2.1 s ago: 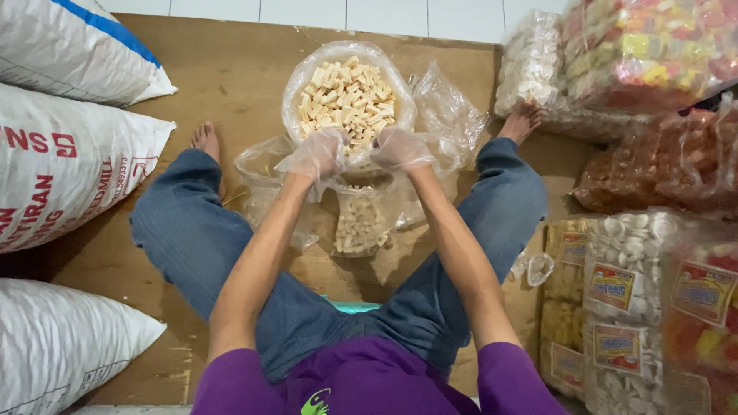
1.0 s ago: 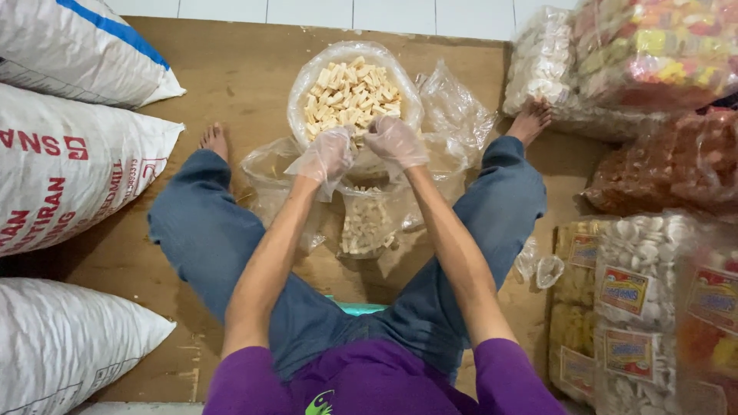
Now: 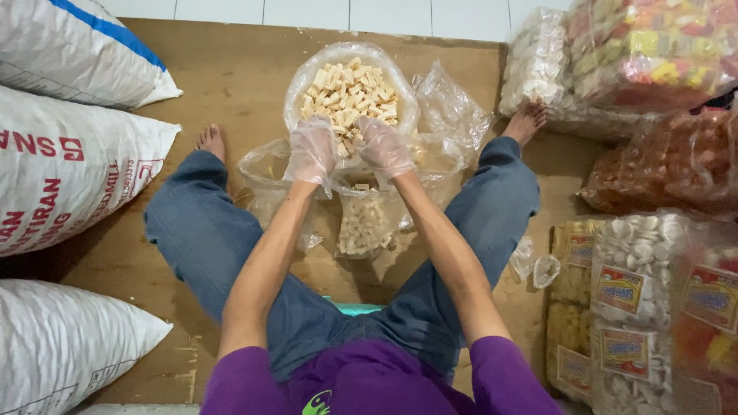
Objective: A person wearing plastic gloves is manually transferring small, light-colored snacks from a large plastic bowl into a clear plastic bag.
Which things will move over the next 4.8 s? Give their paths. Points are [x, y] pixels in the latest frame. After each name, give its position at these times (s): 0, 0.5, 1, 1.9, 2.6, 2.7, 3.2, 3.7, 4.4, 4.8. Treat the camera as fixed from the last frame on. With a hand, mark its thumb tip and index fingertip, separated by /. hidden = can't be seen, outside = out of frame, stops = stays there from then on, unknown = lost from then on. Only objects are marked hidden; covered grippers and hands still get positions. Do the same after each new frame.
handful of pale snack sticks: [346, 136] [347, 139] [354, 146] [351, 144] [359, 159] [358, 149] [351, 122] [349, 122] [357, 129] [356, 143]
left hand: [328, 148]/[323, 145] [330, 134]/[326, 146] [346, 155]/[349, 144] [351, 163]/[351, 158] [340, 173]/[341, 169] [336, 166]/[331, 165] [344, 144]/[342, 139] [346, 144]/[345, 134] [352, 142]/[355, 135] [356, 158]/[354, 154]
right hand: [372, 140]/[364, 130] [346, 150]/[344, 144] [364, 163]/[363, 161] [344, 157]/[354, 154] [368, 164]/[375, 163] [365, 153]/[375, 149] [344, 134]/[350, 130] [344, 132]/[349, 132] [348, 134]/[354, 133] [360, 161]/[366, 157]

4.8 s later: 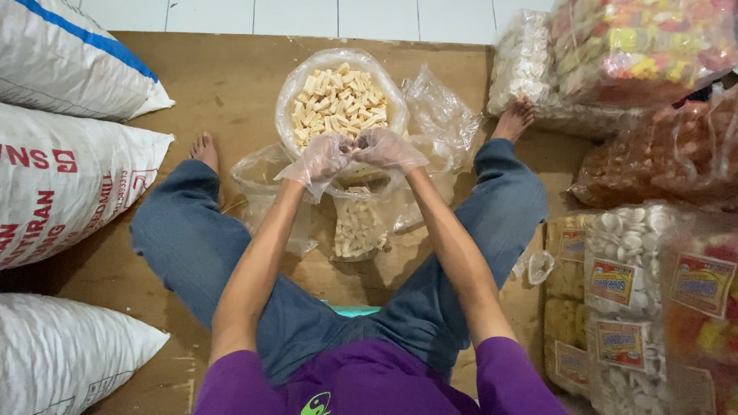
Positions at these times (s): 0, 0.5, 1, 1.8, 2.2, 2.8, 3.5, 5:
handful of pale snack sticks: [351, 146] [345, 151] [343, 146] [347, 165] [346, 154] [335, 140] [344, 161] [339, 140]
left hand: [351, 162]/[349, 158] [331, 163]/[329, 163] [338, 161]/[332, 163] [333, 167]/[334, 163] [326, 161]/[327, 157] [332, 161]/[332, 160] [334, 166]/[328, 165] [338, 159]/[337, 147]
right hand: [355, 163]/[361, 160] [355, 165]/[360, 160] [339, 160]/[351, 155] [352, 172]/[356, 173] [363, 164]/[365, 161] [333, 159]/[335, 148] [353, 169]/[355, 171] [346, 151]/[350, 152]

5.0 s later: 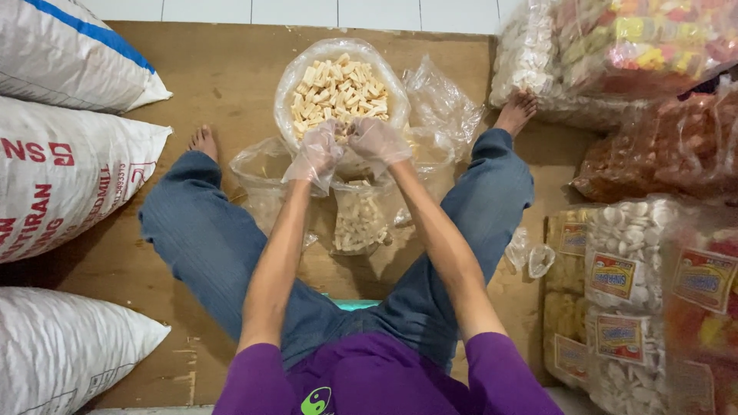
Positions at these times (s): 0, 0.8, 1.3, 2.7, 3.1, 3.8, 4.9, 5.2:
handful of pale snack sticks: [344, 130] [344, 135] [349, 128] [351, 139] [348, 139] [356, 142] stops
left hand: [344, 150]/[342, 138] [341, 155]/[337, 149] [346, 148]/[350, 133] [353, 154]/[345, 153] [351, 152]/[348, 146] [357, 159]/[348, 155] [357, 152]/[351, 153] [347, 154]/[348, 146]
right hand: [351, 141]/[355, 143] [355, 146]/[359, 148] [357, 136]/[358, 136] [352, 145]/[357, 143] [352, 150]/[356, 149] [371, 150]/[380, 142] [349, 145]/[357, 142] [361, 139]/[366, 140]

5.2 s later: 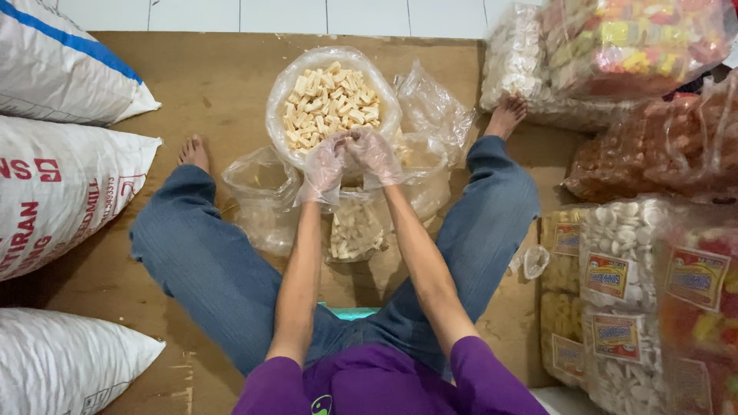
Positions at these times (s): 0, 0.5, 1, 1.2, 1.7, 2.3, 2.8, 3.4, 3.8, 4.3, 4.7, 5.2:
handful of pale snack sticks: [345, 142] [349, 149] [339, 148] [337, 142] [337, 144] [355, 160] [335, 141] [339, 148] [356, 159] [340, 150] [330, 153] [334, 150]
left hand: [335, 158]/[336, 150] [349, 161]/[351, 150] [335, 160]/[330, 158] [339, 161]/[333, 161] [338, 161]/[333, 146] [354, 175]/[353, 165] [327, 166]/[320, 156] [328, 162]/[326, 153] [354, 172]/[355, 156] [347, 160]/[348, 153] [340, 159]/[333, 159] [334, 149]/[338, 154]
right hand: [348, 143]/[353, 143] [356, 150]/[358, 150] [349, 156]/[352, 152] [340, 155]/[344, 154] [340, 151]/[348, 149] [373, 157]/[374, 159] [343, 153]/[341, 139] [337, 154]/[344, 151] [369, 168]/[364, 165] [350, 148]/[345, 148] [333, 164]/[339, 166] [339, 158]/[347, 163]

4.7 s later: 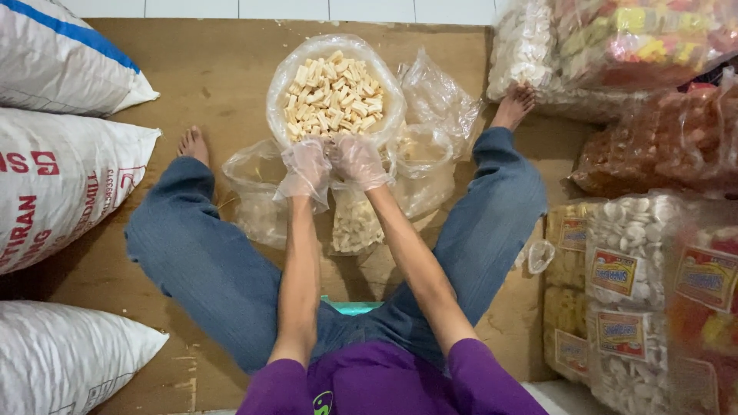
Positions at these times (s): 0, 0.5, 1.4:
handful of pale snack sticks: [330, 145] [333, 143] [354, 135]
left hand: [340, 151]/[333, 151] [333, 142]/[337, 147] [358, 151]/[336, 148]
right hand: [333, 156]/[339, 158] [339, 151]/[346, 156] [354, 146]/[356, 131]

